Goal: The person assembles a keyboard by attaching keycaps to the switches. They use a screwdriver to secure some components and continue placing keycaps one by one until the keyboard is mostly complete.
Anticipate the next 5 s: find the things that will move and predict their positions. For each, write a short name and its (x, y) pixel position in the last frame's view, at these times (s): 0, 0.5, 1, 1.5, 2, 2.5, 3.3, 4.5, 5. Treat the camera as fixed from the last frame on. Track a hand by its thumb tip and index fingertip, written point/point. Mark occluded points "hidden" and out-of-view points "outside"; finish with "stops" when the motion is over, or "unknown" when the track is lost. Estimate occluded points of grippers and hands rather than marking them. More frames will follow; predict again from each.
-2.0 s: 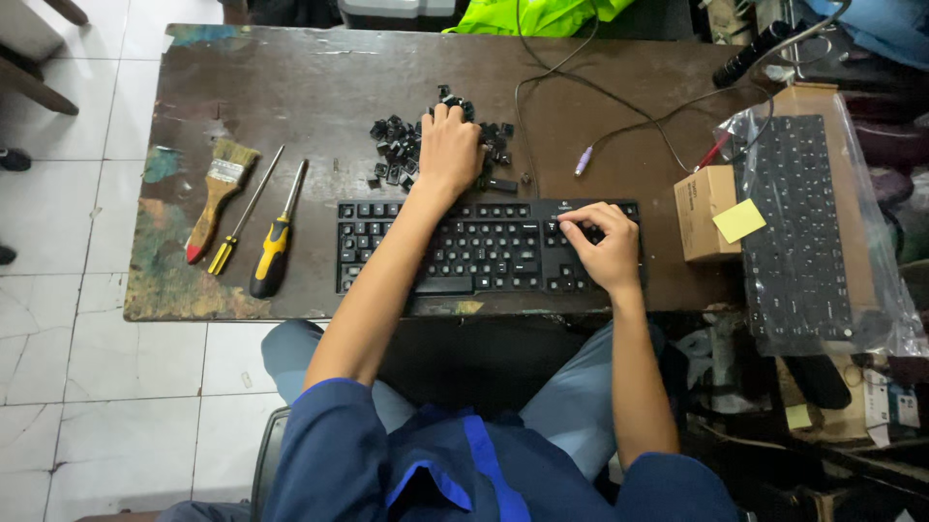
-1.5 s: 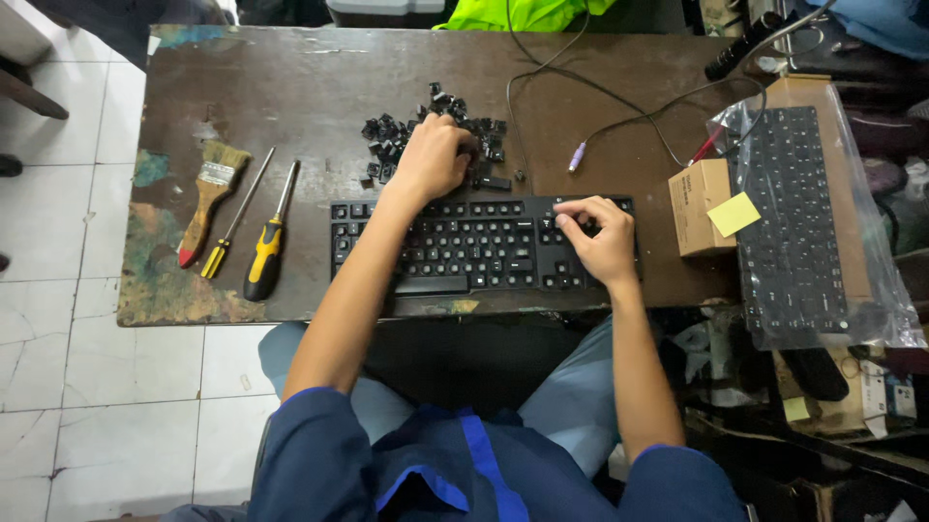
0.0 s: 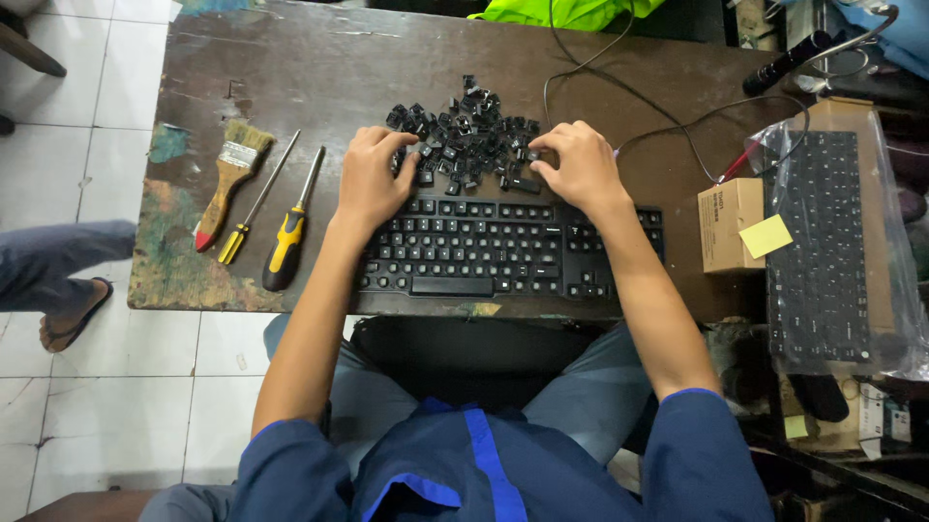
black keycap: (533, 155) (506, 197) (536, 199) (537, 194) (536, 157) (554, 190) stops
black keycap: hidden hidden hidden hidden hidden (458, 207) (467, 227) hidden hidden
left hand: (414, 156)/(417, 141) (396, 193)/(399, 177) (410, 157)/(410, 139) (421, 157)/(417, 156) (426, 152)/(422, 151) (450, 207)/(458, 198) (463, 233)/(465, 224) (459, 162)/(451, 155) (460, 163)/(456, 159)
right hand: (536, 167)/(535, 150) (512, 206)/(507, 189) (537, 206)/(531, 190) (538, 202)/(534, 185) (534, 167)/(532, 147) (463, 208)/(461, 187) (474, 235)/(472, 220) (530, 230)/(522, 223) (532, 221)/(525, 216)

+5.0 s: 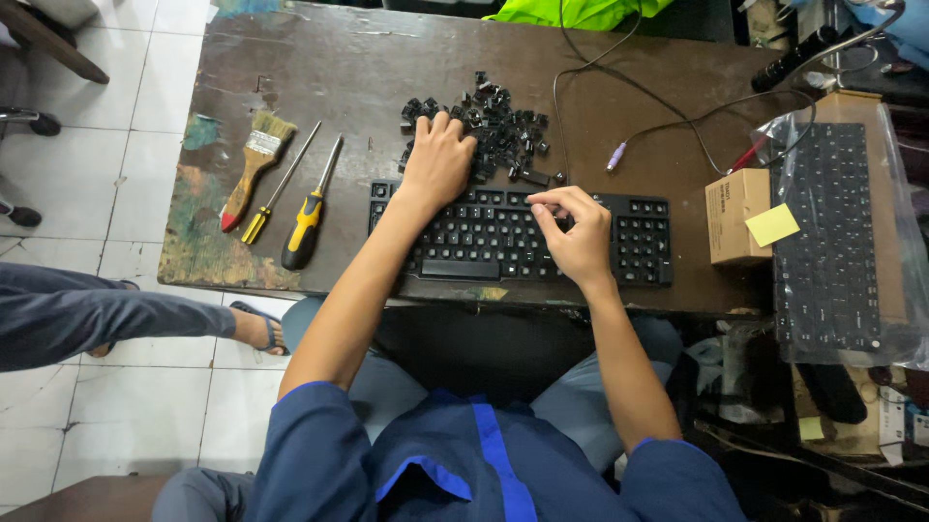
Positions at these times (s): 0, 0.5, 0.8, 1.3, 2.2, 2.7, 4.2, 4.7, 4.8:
left hand: (470, 155)/(466, 151) (475, 162)/(478, 150) (505, 213)/(512, 199) (496, 227)/(503, 208) (446, 172)/(454, 168) (425, 144)/(426, 138) (447, 120)/(448, 106) (420, 125)/(426, 110) (426, 128)/(430, 113)
right hand: (536, 206)/(529, 200) (538, 204)/(533, 196) (515, 206)/(515, 187) (513, 221)/(509, 208) (515, 212)/(511, 207) (504, 164)/(500, 151) (470, 139)/(467, 123) (474, 126)/(468, 133) (478, 126)/(473, 139)

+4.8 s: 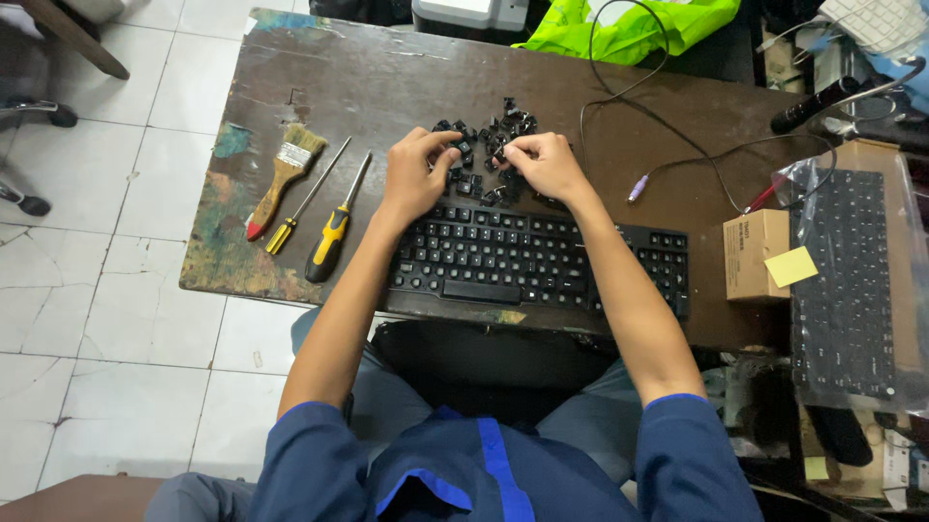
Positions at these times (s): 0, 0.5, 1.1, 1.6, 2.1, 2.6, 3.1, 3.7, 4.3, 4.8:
black keycap: (502, 154) (525, 170) (553, 217) (542, 240) (538, 241) hidden hidden hidden hidden hidden
left hand: (456, 150)/(462, 136) (501, 176)/(507, 146) (547, 223)/(553, 207) (535, 246)/(541, 237) (531, 249)/(534, 237) (521, 219)/(524, 202) (507, 217)/(512, 208) (531, 249)/(533, 239) (531, 248)/(530, 242) (530, 246)/(527, 250)
right hand: (507, 151)/(501, 163) (526, 166)/(521, 179) (557, 215)/(550, 205) (548, 245)/(548, 234) (547, 247)/(547, 236) (545, 247)/(539, 232) (537, 249)/(548, 240) (533, 253)/(548, 241) (544, 246)/(545, 239) (542, 252)/(543, 241)

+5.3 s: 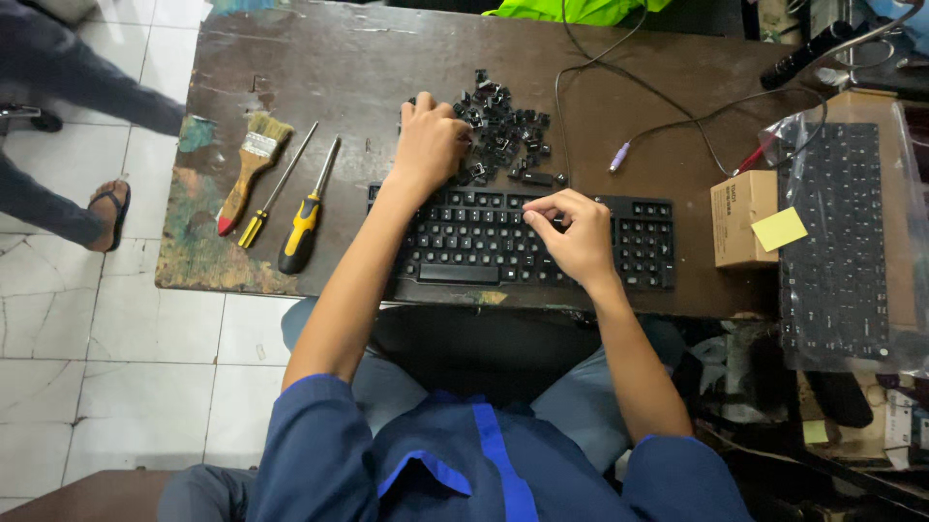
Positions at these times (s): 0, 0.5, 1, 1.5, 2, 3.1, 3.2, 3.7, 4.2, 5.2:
black keycap: hidden (506, 189) (520, 220) (534, 224) (556, 232) (597, 230) (620, 231) (655, 270) (634, 267) (628, 263)
left hand: (464, 144)/(468, 139) (496, 173)/(506, 176) (474, 181)/(485, 188) (383, 213)/(393, 216) (391, 224)/(392, 216) (396, 231)/(407, 221) (394, 233)/(407, 220) (388, 230)/(394, 215) stops
right hand: (526, 217)/(525, 209) (511, 205)/(514, 187) (514, 225)/(524, 207) (532, 232)/(536, 210) (555, 237)/(558, 226) (599, 236)/(605, 218) (618, 236)/(627, 213) (655, 275)/(655, 261) (635, 273)/(634, 261) (628, 274)/(627, 261)

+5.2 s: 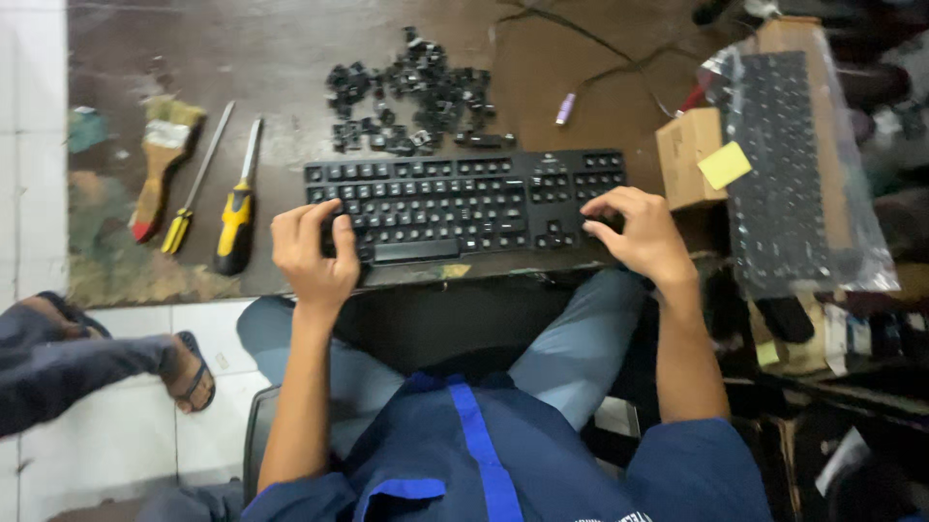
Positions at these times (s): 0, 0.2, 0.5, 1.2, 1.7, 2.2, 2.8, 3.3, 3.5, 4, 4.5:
black keycap: (586, 216) (580, 177) (528, 107) (518, 118) stops
black keycap: hidden hidden hidden hidden hidden hidden hidden hidden (374, 111) (382, 204) (384, 207)
left hand: (339, 216)/(337, 205) (332, 210)/(329, 200) (352, 118)/(345, 108) (371, 93)/(374, 92) (359, 205)/(359, 205) (369, 201)/(369, 209) (368, 206)/(363, 216) (376, 114)/(378, 115) (384, 118)/(370, 109) (378, 215)/(375, 199) (384, 216)/(383, 214)
right hand: (588, 227)/(585, 214) (580, 186)/(583, 171) (532, 114)/(526, 100) (507, 118)/(502, 96) (426, 188)/(420, 178) (381, 205)/(374, 197) (378, 210)/(382, 208) (407, 178)/(405, 175) (416, 157)/(410, 147) (387, 209)/(380, 190) (391, 209)/(386, 200)

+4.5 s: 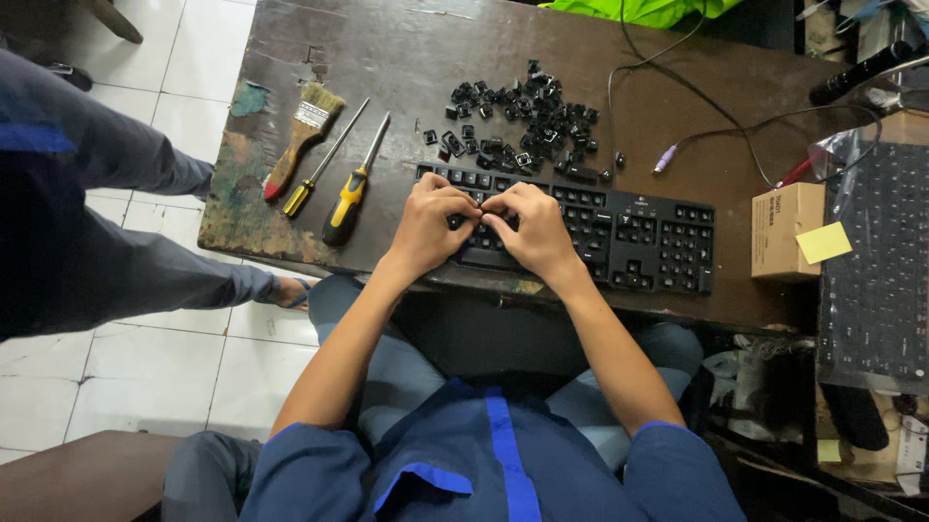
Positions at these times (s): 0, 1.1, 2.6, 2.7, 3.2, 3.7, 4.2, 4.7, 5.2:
black keycap: hidden hidden (498, 211) (506, 203) (541, 203) (555, 190) hidden hidden hidden
left hand: (478, 221)/(479, 219) (477, 188)/(474, 191) (494, 214)/(502, 205) (499, 212)/(507, 197) (530, 209)/(539, 195) (551, 202)/(557, 186) (465, 199)/(468, 189) (531, 289)/(540, 279) (496, 237)/(499, 219)
right hand: (487, 216)/(485, 207) (489, 214)/(486, 210) (500, 216)/(502, 203) (508, 213)/(510, 195) (545, 207)/(546, 191) (558, 189)/(565, 171) (598, 211)/(605, 190) (535, 286)/(540, 256) (548, 214)/(542, 200)

